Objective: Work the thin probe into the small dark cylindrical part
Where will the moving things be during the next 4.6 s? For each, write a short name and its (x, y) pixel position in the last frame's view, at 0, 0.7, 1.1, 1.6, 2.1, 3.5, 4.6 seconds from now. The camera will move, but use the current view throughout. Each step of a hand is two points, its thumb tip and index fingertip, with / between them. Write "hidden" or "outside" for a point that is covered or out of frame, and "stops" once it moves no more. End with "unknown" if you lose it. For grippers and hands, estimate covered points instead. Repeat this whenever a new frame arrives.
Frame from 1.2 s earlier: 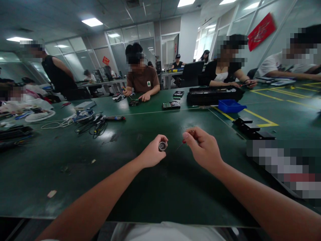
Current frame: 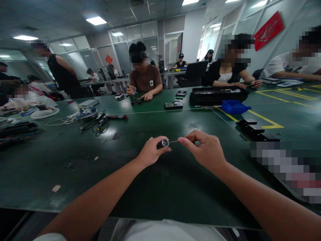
thin probe with red handle: (179, 141) (179, 140) (179, 141) (180, 139) (184, 136) stops
right hand: (179, 138)/(184, 142) (183, 140)/(178, 136) (181, 140)/(177, 131) (183, 135)/(181, 136) (190, 129)/(186, 133) (185, 133)/(183, 135) (186, 132)/(184, 135)

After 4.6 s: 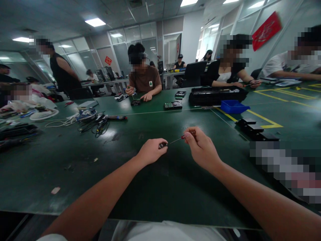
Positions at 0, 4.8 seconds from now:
small dark cylindrical part: (162, 145) (38, 149)
left hand: (167, 148)/(168, 145) (43, 145)/(40, 140)

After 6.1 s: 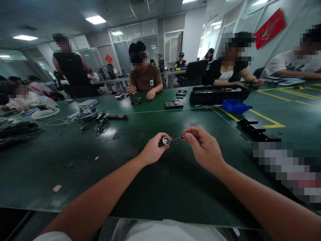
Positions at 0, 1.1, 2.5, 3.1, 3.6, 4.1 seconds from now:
thin probe with red handle: (182, 137) (186, 136) (183, 138) (188, 132) (185, 135) (184, 136)
right hand: (186, 134)/(183, 132) (190, 133)/(186, 130) (187, 135)/(183, 134) (195, 124)/(192, 129) (190, 130)/(188, 132) (187, 132)/(186, 133)

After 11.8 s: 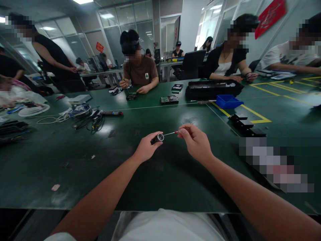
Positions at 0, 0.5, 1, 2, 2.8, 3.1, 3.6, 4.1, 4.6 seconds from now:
left hand: (161, 142)/(163, 133) (162, 143)/(163, 133) (163, 145)/(165, 135) (163, 144)/(166, 135) (163, 145)/(166, 137) (161, 141)/(161, 132) (162, 140)/(161, 138) (166, 138)/(165, 136) (152, 130)/(154, 128)
right hand: (181, 129)/(178, 130) (179, 130)/(179, 133) (179, 134)/(176, 136) (185, 124)/(182, 129) (179, 132)/(178, 134) (181, 130)/(179, 132) (181, 130)/(179, 132) (181, 130)/(179, 132) (179, 131)/(177, 134)

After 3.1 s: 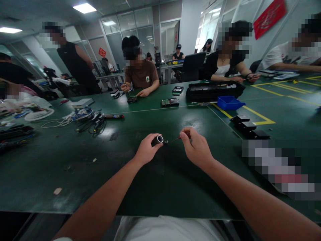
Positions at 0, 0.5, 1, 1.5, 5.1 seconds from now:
small dark cylindrical part: (157, 141) (156, 140) (162, 138) hidden (62, 141)
left hand: (162, 144)/(162, 135) (163, 143)/(162, 141) (167, 141)/(166, 139) (153, 133)/(155, 131) (61, 140)/(60, 134)

